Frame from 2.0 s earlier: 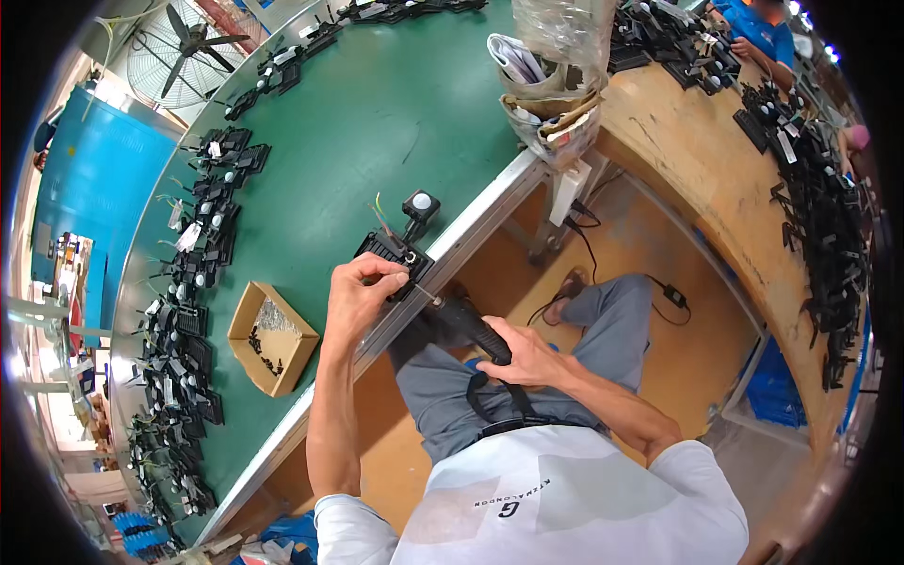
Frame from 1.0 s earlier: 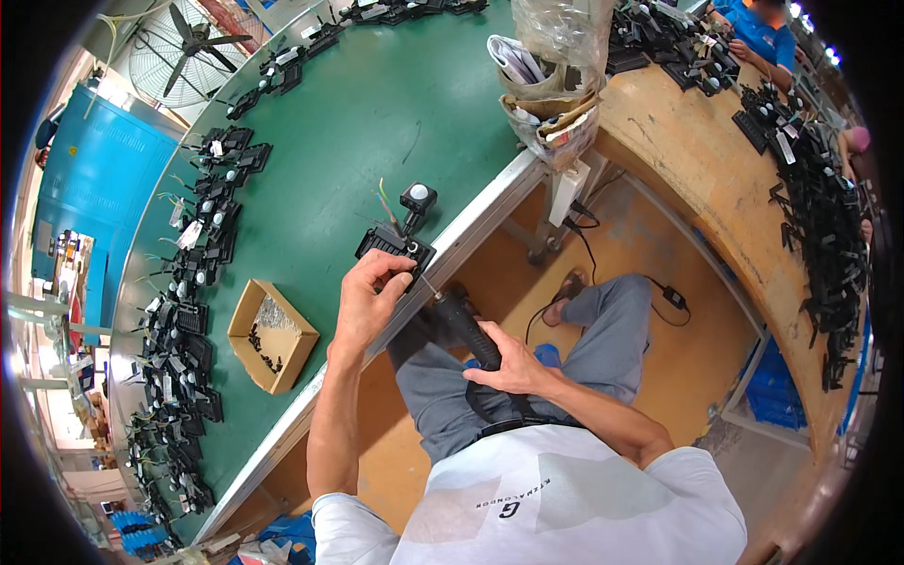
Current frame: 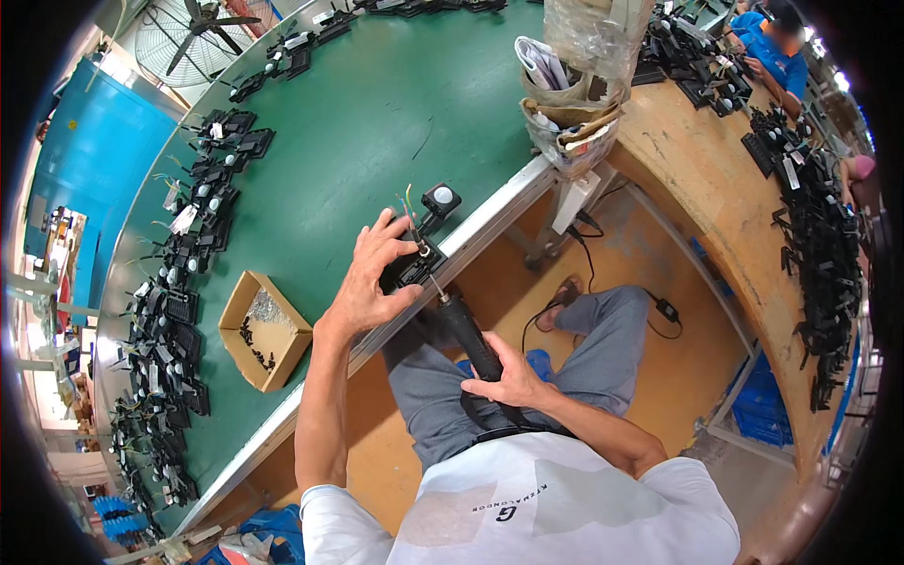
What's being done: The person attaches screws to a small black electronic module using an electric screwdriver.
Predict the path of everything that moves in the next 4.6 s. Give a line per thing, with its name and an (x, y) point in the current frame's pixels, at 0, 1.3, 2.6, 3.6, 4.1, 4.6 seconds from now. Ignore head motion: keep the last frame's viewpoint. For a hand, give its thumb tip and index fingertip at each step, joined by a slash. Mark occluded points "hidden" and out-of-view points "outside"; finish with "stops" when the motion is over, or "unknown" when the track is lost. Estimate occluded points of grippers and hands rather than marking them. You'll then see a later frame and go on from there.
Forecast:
black electric screwdriver: (470, 339) (510, 331) (527, 371) (553, 350) (536, 371) (525, 375)
black module with sensor and wires: (414, 251) (427, 239) (235, 185) (237, 206) stops
black module with sensor and wires: hidden hidden (609, 46) (538, 53) (388, 200) (365, 268)
left hand: (415, 291)/(416, 250) (431, 288)/(434, 245) (233, 196)/(216, 183) (490, 42)/(492, 38) (345, 166)/(355, 166) (332, 230)/(342, 227)
right hand: (465, 384)/(468, 342) (510, 380)/(509, 348) (524, 417)/(524, 379) (549, 384)/(555, 363) (537, 413)/(543, 371) (526, 418)/(531, 375)

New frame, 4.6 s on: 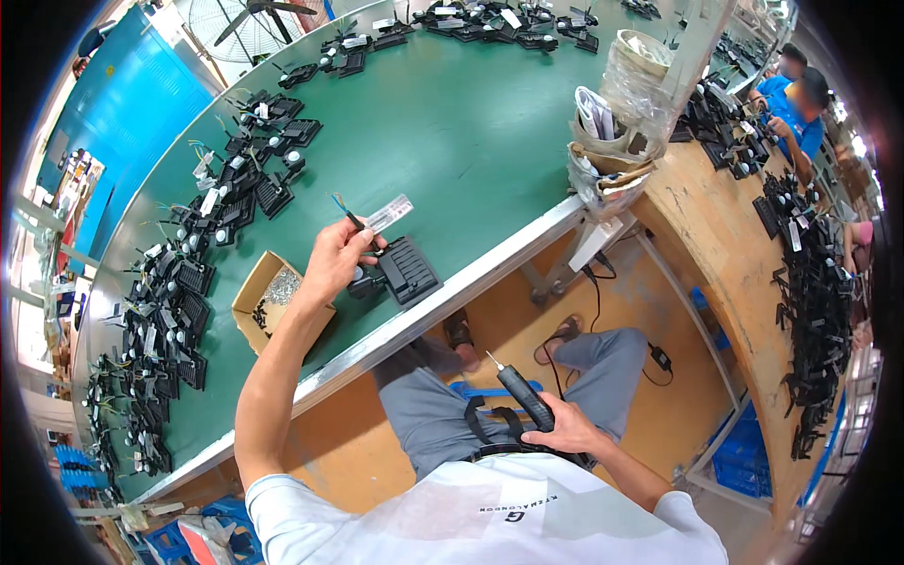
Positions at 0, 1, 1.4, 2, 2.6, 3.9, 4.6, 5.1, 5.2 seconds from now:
black electric screwdriver: (527, 398) (527, 400) (536, 378) (539, 390) (603, 397) (620, 399) (625, 401) (618, 400) (616, 397)
black module with sensor and wires: (398, 273) (429, 265) stops
bunch of black metal brackets: hidden hidden hidden hidden hidden (803, 339) (829, 265) (769, 206) (756, 211)
left hand: (370, 230)/(378, 230) (444, 277)/(428, 265) (316, 299)/(315, 292) (539, 303)/(550, 300) (757, 360)/(786, 349) (803, 344)/(811, 340) (846, 267)/(848, 261) (791, 195)/(791, 188) (782, 204)/(781, 199)
right hand: (524, 438)/(533, 399) (527, 439)/(532, 402) (543, 427)/(531, 389) (529, 432)/(530, 404) (591, 406)/(585, 404) (613, 402)/(601, 404) (619, 406)/(609, 406) (613, 403)/(604, 408) (608, 406)/(601, 409)

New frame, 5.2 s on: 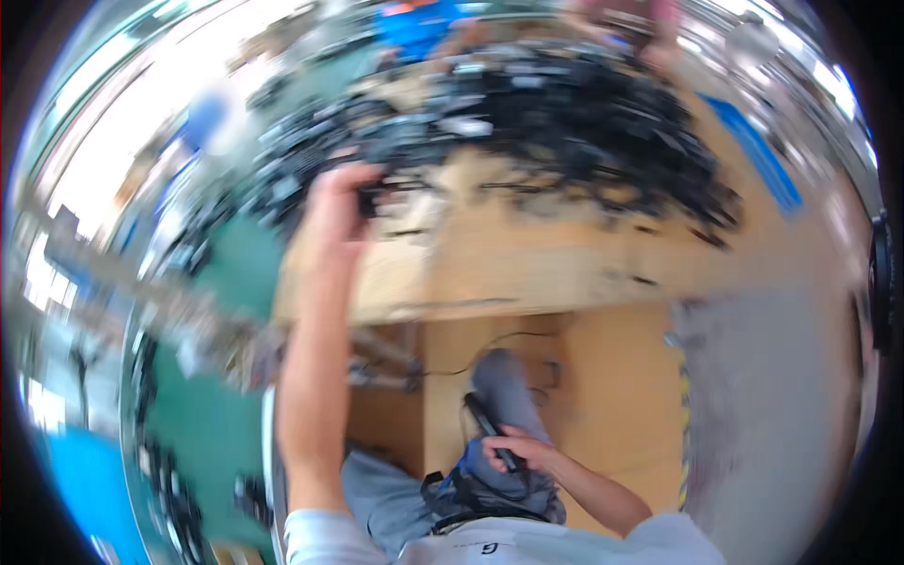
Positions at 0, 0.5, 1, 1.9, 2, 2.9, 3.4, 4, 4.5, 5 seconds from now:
black electric screwdriver: (489, 428) (481, 436) (471, 449) (452, 456) (461, 459) (470, 444) (482, 428) (505, 428) (516, 436) (511, 437)
bunch of black metal brackets: (379, 198) (169, 435) (188, 453) (199, 483) (199, 475) (208, 492) stops
left hand: (373, 167)/(378, 157) (166, 441)/(164, 430) (193, 461)/(179, 449) (203, 503)/(189, 495) (212, 500)/(200, 496) (349, 500)/(346, 503) (403, 480)/(404, 479) (437, 477)/(436, 481) (458, 483)/(455, 478) (450, 480)/(451, 477)
right hand: (486, 444)/(488, 446) (479, 442)/(475, 439) (466, 460)/(471, 454) (441, 474)/(455, 471) (450, 478)/(463, 473) (461, 464)/(472, 457) (468, 446)/(482, 444) (507, 443)/(502, 433) (521, 456)/(511, 445) (513, 456)/(507, 446)

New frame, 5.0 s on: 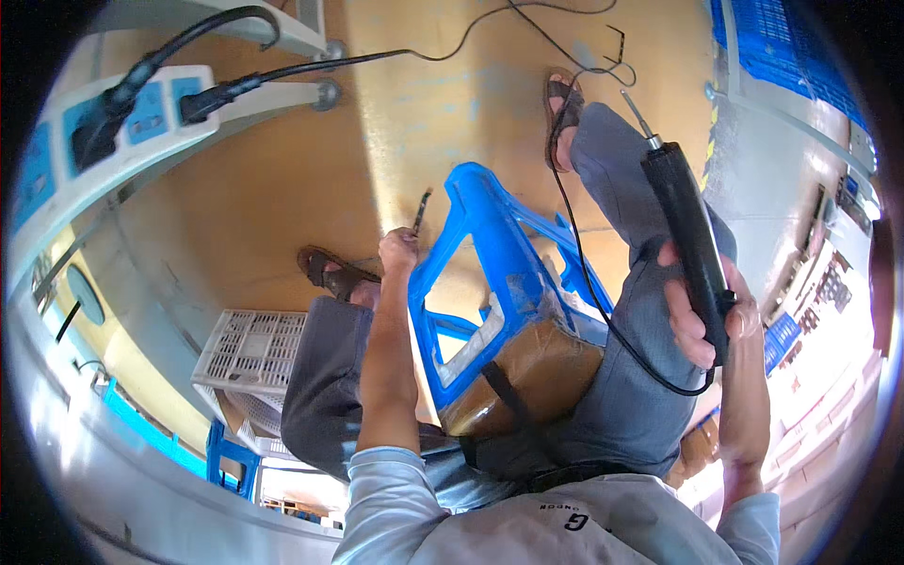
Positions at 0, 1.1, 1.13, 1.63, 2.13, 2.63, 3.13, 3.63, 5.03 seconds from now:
black electric screwdriver: (689, 247) (642, 147) (637, 154) (515, 419) (519, 447) (493, 491) (514, 508) outside outside
black metal bracket: (421, 213) outside hidden hidden hidden hidden hidden hidden hidden
left hand: (415, 241)/(414, 235) outside outside outside outside outside outside outside outside
right hand: (737, 333)/(656, 254) (657, 166)/(620, 157) (651, 165)/(615, 156) (553, 453)/(495, 392) (555, 479)/(501, 419) (562, 516)/(495, 461) (569, 527)/(518, 488) outside outside

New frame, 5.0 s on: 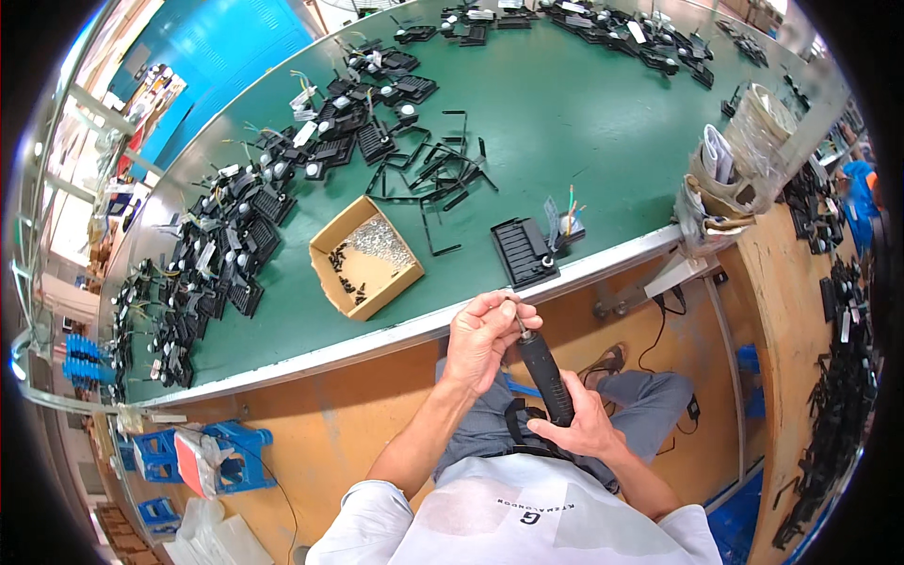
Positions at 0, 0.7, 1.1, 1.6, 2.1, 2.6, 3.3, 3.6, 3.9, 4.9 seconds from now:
black electric screwdriver: (545, 377) (548, 385) (542, 390) (565, 372) (562, 364) (559, 362) stops
black metal bracket: hidden hidden hidden hidden hidden (499, 283) (486, 240) (487, 239) (490, 238) hidden
small black screw: (514, 311) (512, 311) (524, 301) (539, 288) (533, 286) (530, 288) (523, 276) (523, 276) (527, 277) hidden
left hand: (507, 305)/(515, 297) (377, 252)/(379, 243) (367, 242)/(367, 240) (468, 256)/(468, 253) (520, 281)/(524, 275) (514, 279)/(516, 275) (516, 266)/(517, 266) (517, 264)/(519, 263) (516, 274)/(521, 266) (533, 280)/(538, 272)
right hand: (530, 430)/(544, 379) (534, 437)/(546, 394) (531, 439)/(540, 394) (548, 419)/(555, 382) (548, 409)/(552, 373) (545, 408)/(551, 369) (544, 405)/(546, 368) (546, 405)/(547, 365) (547, 403)/(545, 360) (543, 401)/(547, 369)

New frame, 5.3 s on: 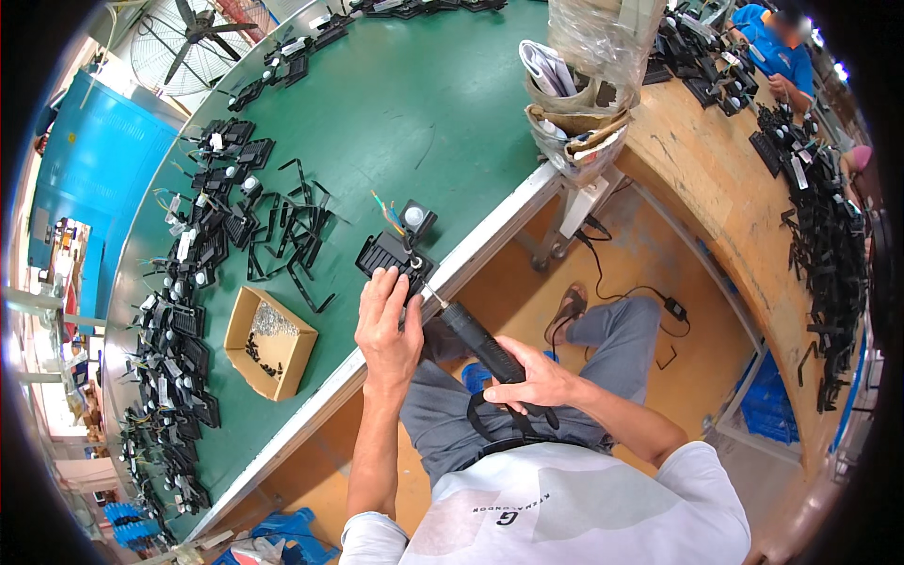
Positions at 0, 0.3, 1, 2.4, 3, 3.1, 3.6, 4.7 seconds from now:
black electric screwdriver: (483, 346) (503, 339) (501, 334) (505, 294) (561, 371) (561, 370) (546, 376) (506, 388)
black module with sensor and wires: (397, 256) (398, 256) (397, 254) (394, 248) (396, 245) (390, 246) (389, 273) (393, 276)
left hand: (413, 297)/(403, 278) (412, 299)/(405, 278) (413, 296)/(409, 277) (412, 280)/(407, 269) (398, 236)/(391, 228) (383, 224)/(372, 219) (368, 251)/(360, 261) (280, 357)/(271, 354)
right hand: (487, 397)/(479, 359) (511, 382)/(495, 355) (505, 382)/(504, 355) (546, 330)/(539, 285) (560, 416)/(565, 375) (559, 417)/(563, 377) (548, 422)/(551, 380) (517, 440)/(504, 397)

